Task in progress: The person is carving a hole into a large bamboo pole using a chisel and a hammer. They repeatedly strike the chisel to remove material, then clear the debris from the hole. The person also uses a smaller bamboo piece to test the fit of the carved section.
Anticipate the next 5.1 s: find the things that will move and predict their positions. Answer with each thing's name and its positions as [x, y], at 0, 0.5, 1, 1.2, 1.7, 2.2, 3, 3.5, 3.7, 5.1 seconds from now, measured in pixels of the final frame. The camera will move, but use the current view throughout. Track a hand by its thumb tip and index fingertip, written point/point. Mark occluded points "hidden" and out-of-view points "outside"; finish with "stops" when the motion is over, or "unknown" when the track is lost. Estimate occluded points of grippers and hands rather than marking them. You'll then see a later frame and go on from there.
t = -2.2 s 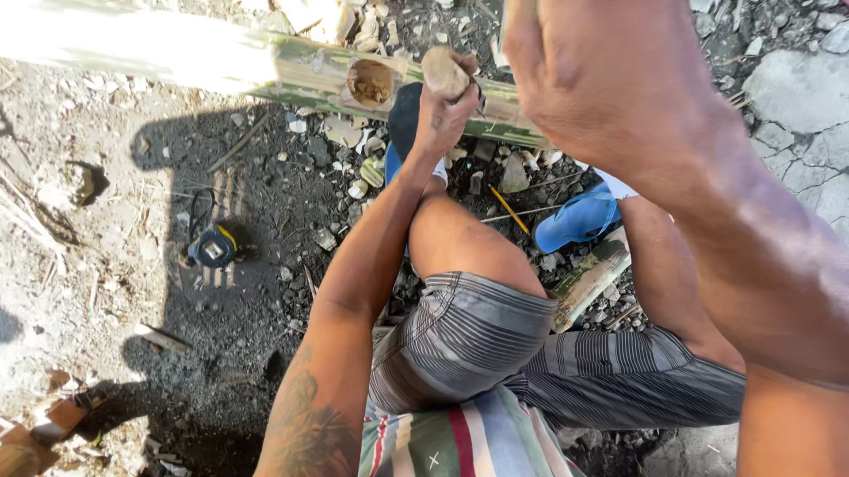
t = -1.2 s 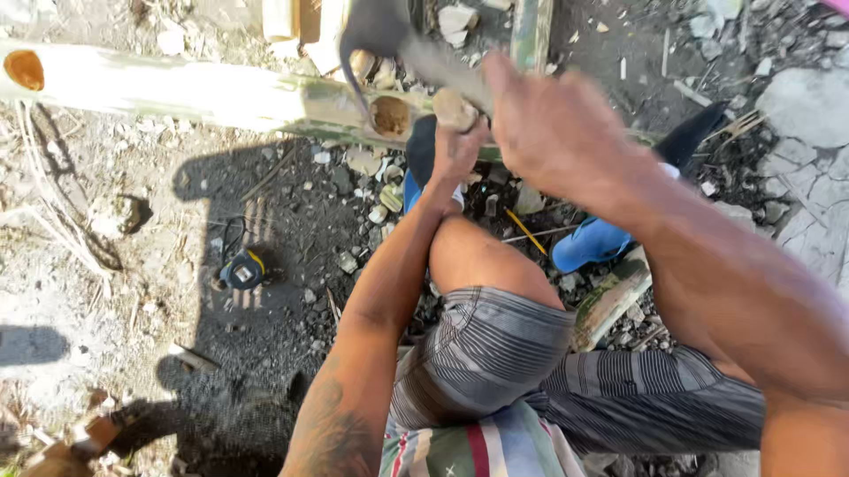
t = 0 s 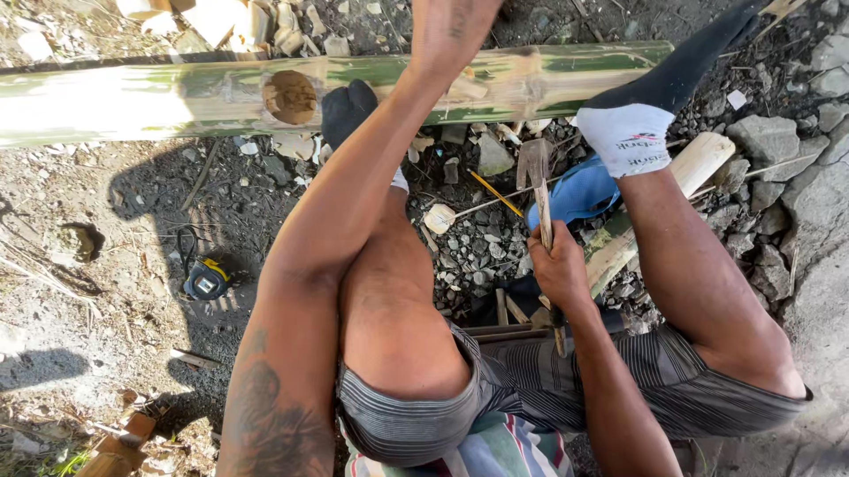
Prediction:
claw hammer with wooden handle: [545, 223] [564, 228] [570, 225] [605, 213] [788, 213] [848, 267] [590, 152] [748, 189] [628, 159] [585, 215]
chisel with wooden handle: hidden [530, 58] [529, 61] [529, 62] [556, 82] [555, 89] [550, 90] [555, 86] [542, 94] [466, 21]
left hand: outside/[478, 12] [590, 55]/[583, 37] unknown
right hand: [533, 238]/[539, 235] [543, 243]/[548, 244] [549, 243]/[554, 241] [579, 238]/[584, 235] [686, 193]/[702, 179] [767, 196]/[789, 178] [586, 170]/[601, 159] [629, 172]/[641, 165] [608, 185]/[615, 177] [557, 229]/[563, 227]

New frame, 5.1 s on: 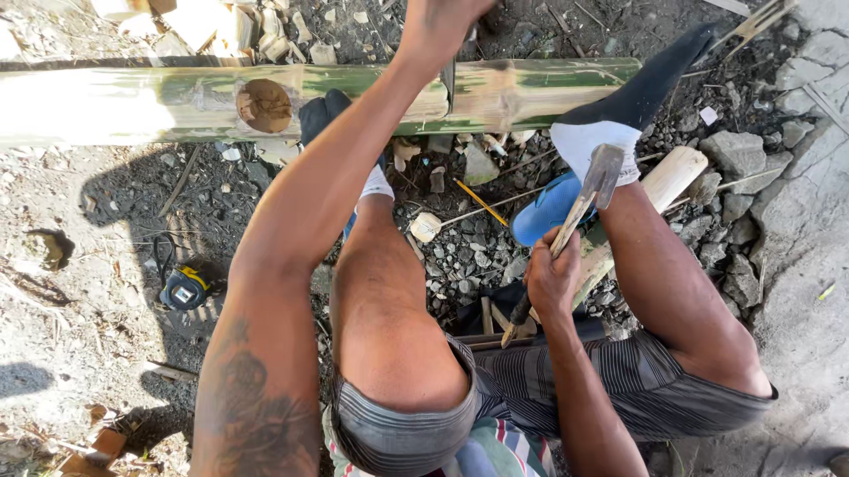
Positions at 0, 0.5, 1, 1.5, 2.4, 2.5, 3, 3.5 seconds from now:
claw hammer with wooden handle: [568, 228] [529, 226] [528, 222] [531, 214] [373, 149] [336, 147] [300, 129] [299, 137]
chisel with wooden handle: [448, 33] [348, 76] [319, 125] [333, 120] [355, 135] [342, 127] [334, 119] [340, 120]
left hand: [513, 20]/outside [326, 78]/[303, 32] [333, 126]/[307, 105] [356, 121]/[331, 103] [390, 128]/[337, 91] [380, 127]/[324, 91] [371, 122]/[330, 92] [361, 124]/[344, 90]
right hand: [540, 241]/[546, 240] [507, 242]/[513, 241] [505, 241]/[510, 240] [516, 228]/[517, 230] [412, 175]/[416, 145] [380, 186]/[374, 147] [360, 176]/[365, 137] [347, 171]/[346, 131]

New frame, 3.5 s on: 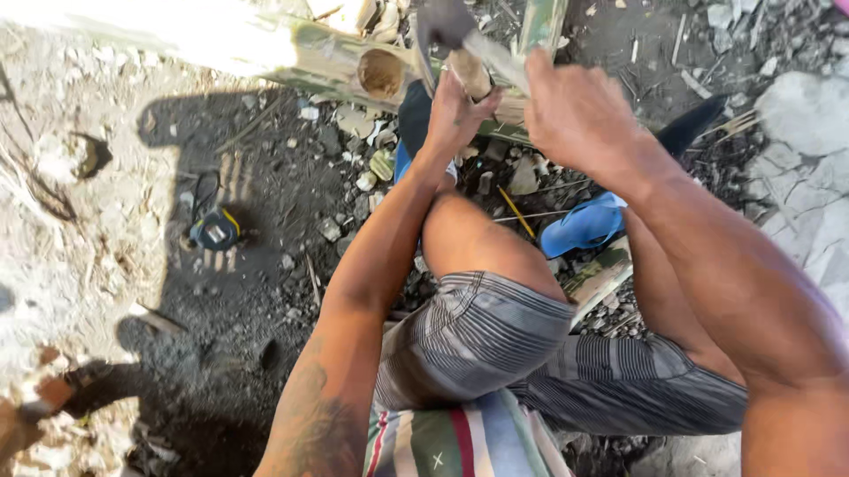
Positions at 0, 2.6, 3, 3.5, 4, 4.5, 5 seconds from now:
claw hammer with wooden handle: [501, 61] [709, 66] [765, 57] [817, 56] [753, 63] [653, 84] [715, 106]
chisel with wooden handle: [468, 85] [535, 50] [534, 48] [559, 39] [557, 40] [567, 83] [565, 47]
left hand: [491, 90]/[478, 62] [572, 41]/[568, 51] [558, 27]/[555, 35] [580, 43]/[587, 14] [578, 45]/[578, 29] [581, 101]/[598, 72] [596, 46]/[587, 33]
right hand: [534, 96]/[543, 64] [705, 36]/[708, 20] [637, 59]/[639, 47] [751, 14]/[754, 4] [718, 19]/[723, 9] [644, 92]/[649, 87] [692, 114]/[698, 115]

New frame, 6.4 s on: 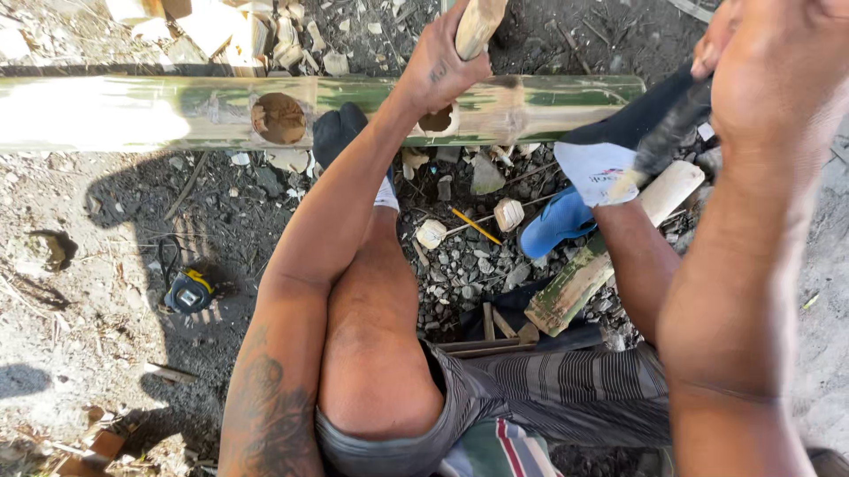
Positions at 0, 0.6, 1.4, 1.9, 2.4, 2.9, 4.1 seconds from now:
claw hammer with wooden handle: [703, 86] [576, 135] [556, 88] [525, 105] [497, 149] [583, 164] [511, 94]
chisel with wooden handle: [464, 50] [471, 73] [456, 80] [451, 86] [443, 117] [455, 81] [421, 102]
left hand: [484, 56]/[485, 2] [499, 92]/[488, 35] [485, 83]/[475, 37] [474, 106]/[466, 40] [472, 119]/[456, 56] [483, 93]/[466, 47] [450, 116]/[426, 72]
right hand: outside/[721, 11] [558, 146]/[565, 145] [565, 116]/[578, 91] [533, 143]/[545, 125] [503, 178]/[511, 158] [566, 178]/[572, 177] [518, 157]/[538, 134]

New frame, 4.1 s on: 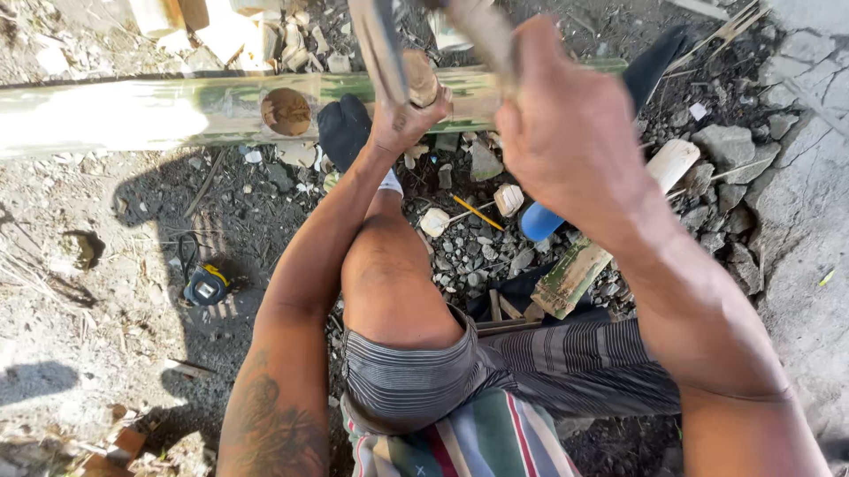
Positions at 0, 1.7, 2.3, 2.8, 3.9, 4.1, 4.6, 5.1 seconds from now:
claw hammer with wooden handle: [497, 46] outside outside [503, 34] [643, 43] [525, 35] [502, 77] [501, 77]
chisel with wooden handle: [422, 87] [466, 21] [474, 18] [459, 54] [438, 41] [447, 58] [456, 76] [463, 77]
left hand: [449, 99]/[425, 60] outside [496, 21]/outside [484, 50]/[460, 16] [464, 35]/[437, 1] [476, 59]/[463, 29] [479, 69]/[464, 33] [485, 77]/[471, 34]
right hand: [508, 108]/[523, 81] [545, 24]/[548, 12] [547, 16]/outside [518, 67]/[535, 52] [614, 52]/[615, 31] [544, 70]/[554, 40] [528, 98]/[540, 73] [531, 113]/[538, 88]

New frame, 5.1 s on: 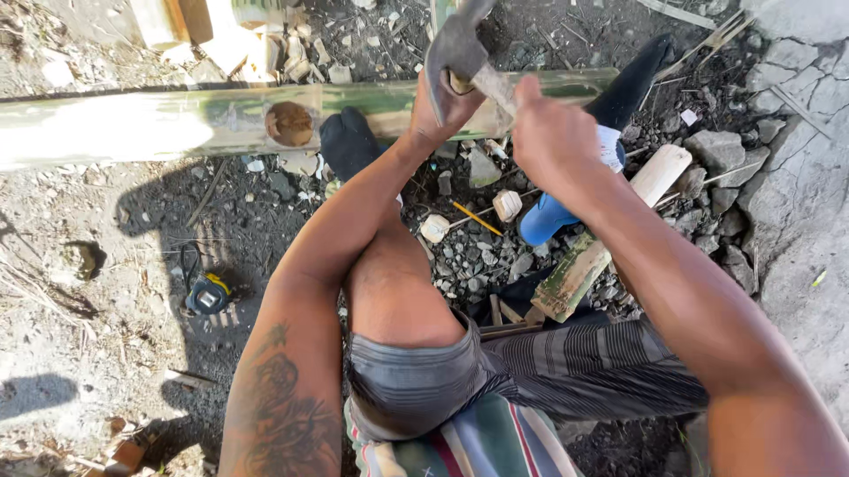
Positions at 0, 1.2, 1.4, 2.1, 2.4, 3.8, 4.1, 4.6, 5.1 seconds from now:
claw hammer with wooden handle: [496, 87] [555, 166] [575, 156] [516, 126] [539, 109] [569, 158] [592, 143] [557, 120] [554, 111]
chisel with wooden handle: [456, 87] [432, 74] [440, 73] [451, 108] [457, 97] [447, 83] [454, 87] [448, 94] [454, 100]
left hand: [479, 87]/[463, 46] [462, 60]/[447, 56] [469, 64]/[457, 59] [483, 110]/[463, 55] [481, 109]/[473, 75] [483, 75]/[468, 67] [489, 84]/[478, 59] [488, 110]/[480, 60] [456, 97]/[466, 81]
right hand: [527, 122]/[533, 98] [551, 187]/[553, 184] [569, 176]/[569, 172] [536, 153]/[549, 133] [538, 143]/[550, 123] [562, 179]/[563, 174] [577, 156]/[585, 159] [562, 143]/[574, 135] [564, 145]/[584, 129]

